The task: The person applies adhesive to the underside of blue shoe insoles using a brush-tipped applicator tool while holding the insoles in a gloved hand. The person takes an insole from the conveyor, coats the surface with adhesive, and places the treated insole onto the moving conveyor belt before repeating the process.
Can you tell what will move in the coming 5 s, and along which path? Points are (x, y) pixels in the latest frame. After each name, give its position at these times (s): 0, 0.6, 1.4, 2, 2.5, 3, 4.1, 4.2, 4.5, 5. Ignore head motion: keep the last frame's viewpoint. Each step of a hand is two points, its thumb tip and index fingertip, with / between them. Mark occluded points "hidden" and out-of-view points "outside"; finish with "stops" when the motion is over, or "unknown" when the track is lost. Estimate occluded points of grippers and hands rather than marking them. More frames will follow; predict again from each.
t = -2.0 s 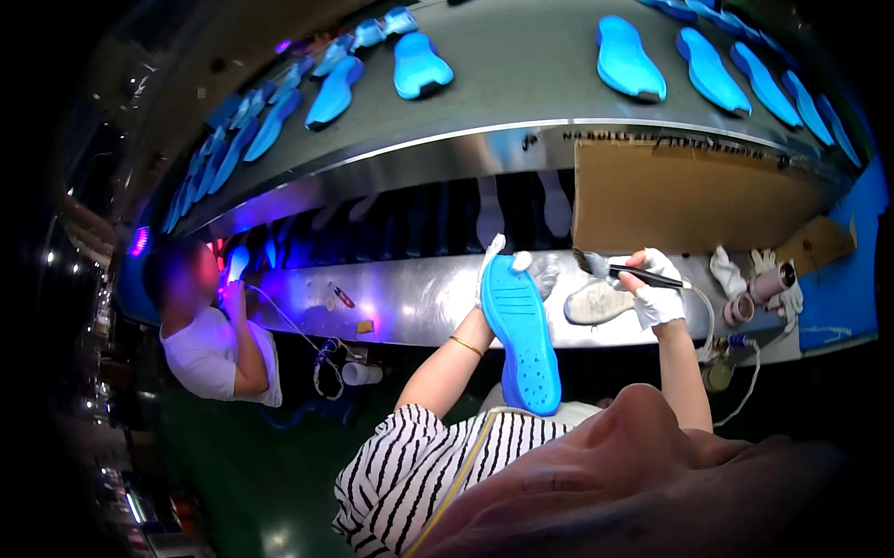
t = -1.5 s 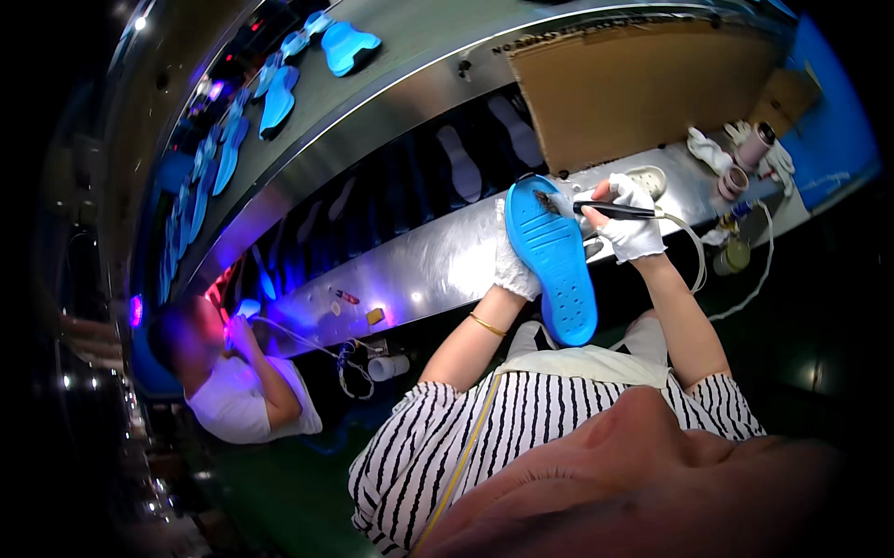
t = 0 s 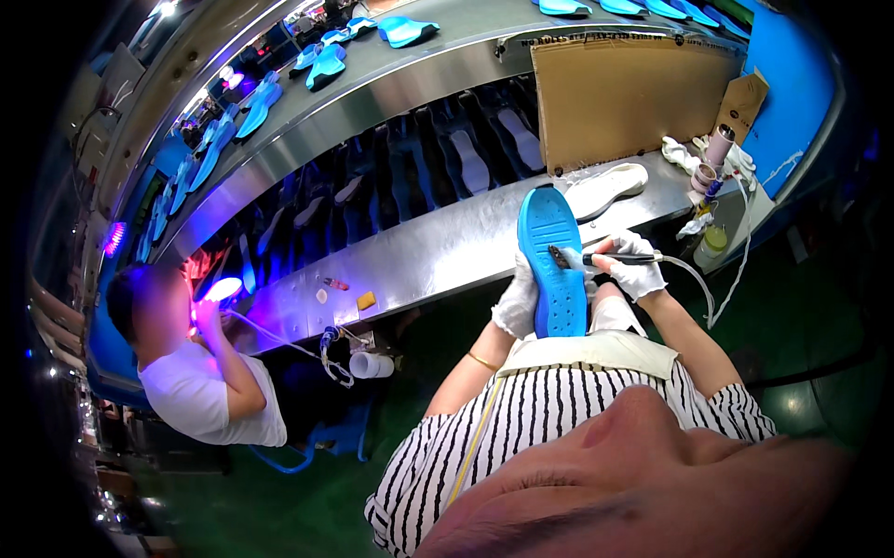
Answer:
blue shoe insole: (555, 262) (483, 215) (506, 162) (545, 191) (528, 202) (470, 191) (528, 205) (525, 205) (521, 199) (537, 170)
black brush applicator with hose: (609, 258) (567, 235) (587, 220) (585, 225) (575, 197) (590, 182) (576, 226) (575, 232) (579, 224) (597, 219)
left hand: (514, 253)/(575, 259) (443, 229)/(491, 195) (468, 185)/(526, 153) (542, 155)/(552, 176) (526, 161)/(535, 183) (429, 170)/(475, 160) (487, 188)/(524, 179) (485, 187)/(523, 178) (475, 176)/(515, 167) (497, 191)/(539, 168)
right hand: (593, 261)/(594, 259) (550, 242)/(549, 239) (574, 233)/(574, 224) (578, 246)/(573, 237) (570, 220)/(566, 210) (579, 196)/(582, 185) (566, 230)/(565, 218) (565, 235)/(563, 222) (565, 236)/(564, 224) (581, 227)/(582, 217)

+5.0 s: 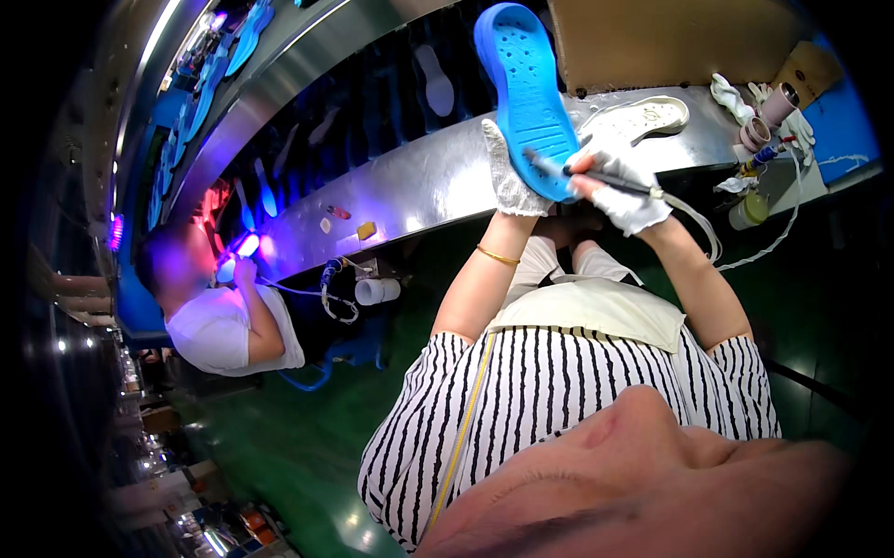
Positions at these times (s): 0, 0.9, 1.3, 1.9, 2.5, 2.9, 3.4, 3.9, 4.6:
blue shoe insole: (531, 100) (613, 40) (577, 50) (595, 117) (560, 95) (556, 109) (562, 119) (552, 100) outside
black brush applicator with hose: (598, 174) (665, 138) (649, 148) (630, 147) (607, 197) (596, 201) (621, 133) (617, 124) (680, 115)
left hand: (476, 127)/(535, 96) (560, 40)/(615, 37) (512, 53)/(586, 46) (553, 81)/(586, 103) (506, 91)/(568, 87) (510, 116)/(559, 106) (517, 121)/(565, 113) (503, 97)/(549, 91) outside
right hand: (577, 181)/(579, 169) (652, 149)/(654, 141) (632, 162)/(636, 149) (614, 175)/(613, 162) (587, 204)/(586, 194) (573, 200)/(577, 194) (590, 124)/(591, 125) (608, 133)/(609, 123) (680, 124)/(688, 116)

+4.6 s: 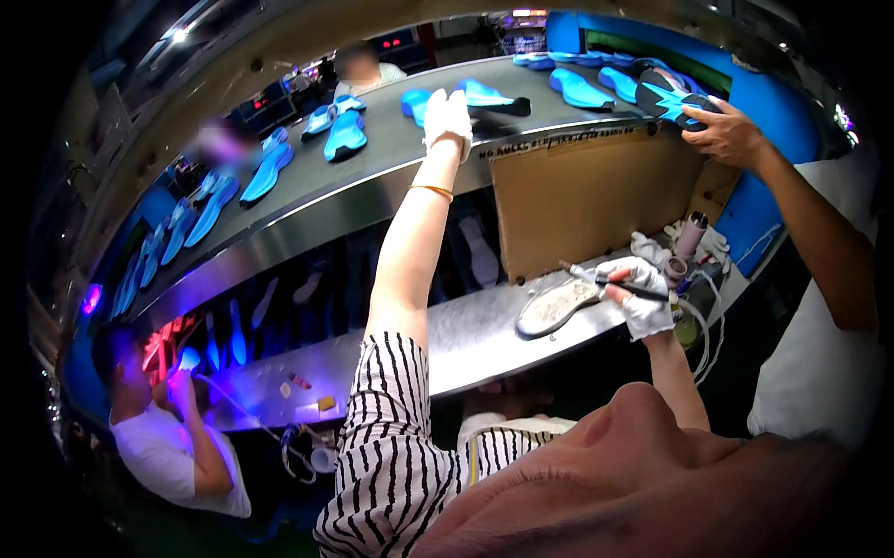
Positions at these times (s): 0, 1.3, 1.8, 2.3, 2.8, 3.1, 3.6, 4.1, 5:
blue shoe insole: (420, 106) (333, 171) stops
blue shoe insole: (492, 98) (501, 373) (517, 361) (510, 360) (521, 355) (497, 335) (449, 306) (469, 284) (505, 304)
black brush applicator with hose: (617, 283) (590, 324) (540, 332) (549, 346) (568, 361) (553, 350) (541, 359) (550, 334) (548, 328)
left hand: (488, 103)/(477, 87) (470, 311)/(521, 317) (474, 323)/(518, 308) (473, 321)/(511, 315) (489, 344)/(535, 348) (457, 335)/(501, 323) (407, 324)/(473, 281) (424, 302)/(498, 269) (506, 268)/(520, 285)
right hand: (618, 290)/(623, 282) (574, 327)/(580, 317) (518, 330)/(524, 321) (531, 354)/(532, 349) (553, 367)/(553, 363) (533, 354)/(534, 351) (524, 361)/(521, 358) (538, 346)/(539, 338) (541, 346)/(537, 343)

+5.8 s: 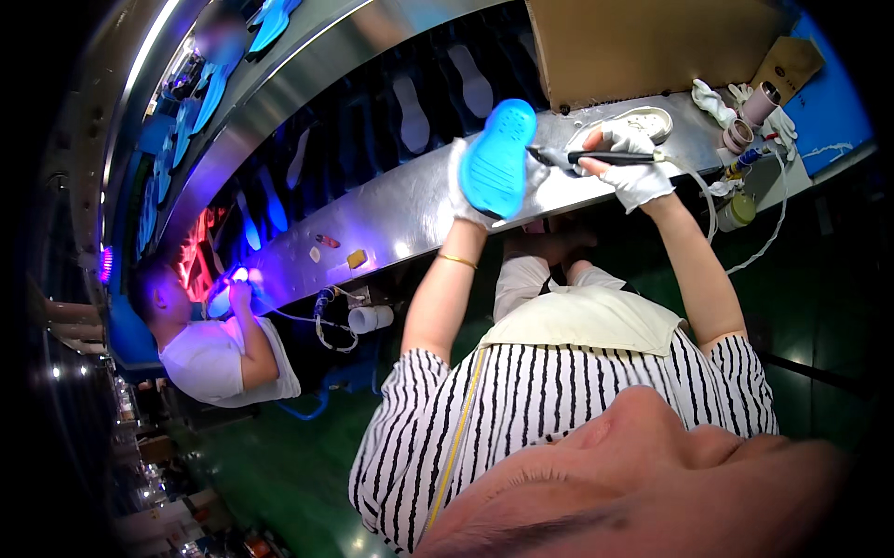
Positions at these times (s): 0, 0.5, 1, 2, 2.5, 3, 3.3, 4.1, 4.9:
blue shoe insole: (499, 159) (548, 186) (529, 163) (522, 113) (523, 107) (519, 98) (548, 102) (577, 154) (540, 135)
black brush applicator with hose: (601, 156) (598, 169) (572, 201) (599, 183) (590, 202) (597, 184) (584, 190) (617, 167) (576, 179)
left hand: (462, 140)/(516, 130) (508, 159)/(558, 155) (480, 144)/(528, 128) (476, 135)/(530, 105) (471, 126)/(528, 95) (461, 108)/(525, 84) (490, 95)/(545, 97) (554, 112)/(577, 133) (508, 141)/(543, 132)
right hand: (584, 162)/(590, 152) (570, 174)/(577, 161) (560, 204)/(558, 187) (575, 194)/(575, 186) (573, 206)/(572, 198) (581, 197)/(583, 186) (576, 204)/(571, 195) (609, 192)/(605, 180) (554, 174)/(559, 172)

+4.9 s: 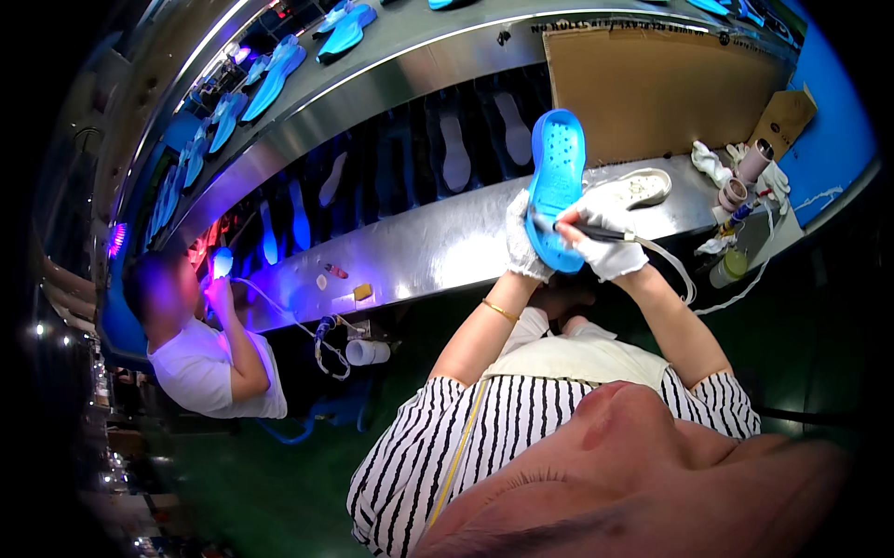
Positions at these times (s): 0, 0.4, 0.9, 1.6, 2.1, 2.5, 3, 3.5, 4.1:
blue shoe insole: (556, 190) (556, 191) (542, 162) (342, 34) stops
blue shoe insole: (444, 3) (444, 3) (444, 3) outside (359, 41) (463, 283) (546, 277) (528, 279) (550, 268)
black brush applicator with hose: (587, 230) (603, 191) (612, 152) (690, 188) (623, 174) (601, 203) (578, 218) (565, 264) (602, 275)
left hand: (528, 193)/(559, 187) (527, 188)/(563, 177) (509, 163)/(543, 155) outside (304, 61)/(320, 55) (426, 180)/(447, 212) (487, 216)/(542, 199) (474, 222)/(532, 213) (516, 250)/(572, 257)
right hand: (567, 225)/(572, 223) (583, 181)/(585, 182) (601, 167)/(600, 159) (675, 194)/(680, 182) (614, 182)/(615, 172) (585, 205)/(592, 193) (559, 223)/(568, 211) (550, 280)/(550, 263) (588, 280)/(589, 271)

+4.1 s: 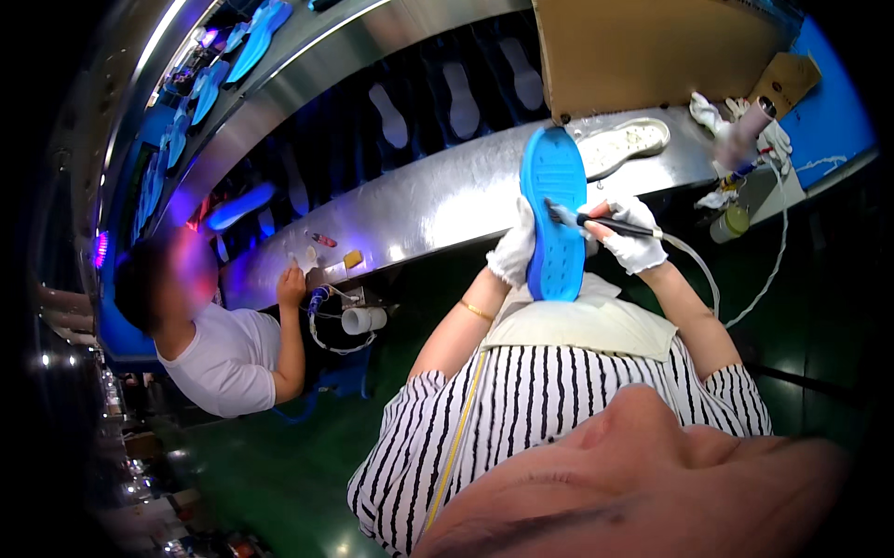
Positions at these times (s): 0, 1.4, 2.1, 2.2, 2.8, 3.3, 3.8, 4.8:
blue shoe insole: (555, 213) (500, 104) (522, 126) (519, 130) (456, 147) (552, 202) (532, 177) (510, 115)
black brush applicator with hose: (606, 222) (581, 185) (573, 160) (576, 169) (605, 142) (583, 188) (575, 194) (575, 197)
left hand: (514, 197)/(573, 204) (463, 126)/(535, 97) (512, 88)/(539, 108) (513, 90)/(536, 111) (408, 123)/(464, 106) (512, 164)/(551, 158) (480, 151)/(524, 141) (453, 140)/(514, 102)
right hand: (592, 227)/(592, 217) (575, 194)/(572, 188) (565, 178)/(563, 170) (567, 185)/(566, 179) (587, 154)/(594, 142) (563, 187)/(568, 175) (561, 211)/(562, 195) (553, 203)/(554, 199)

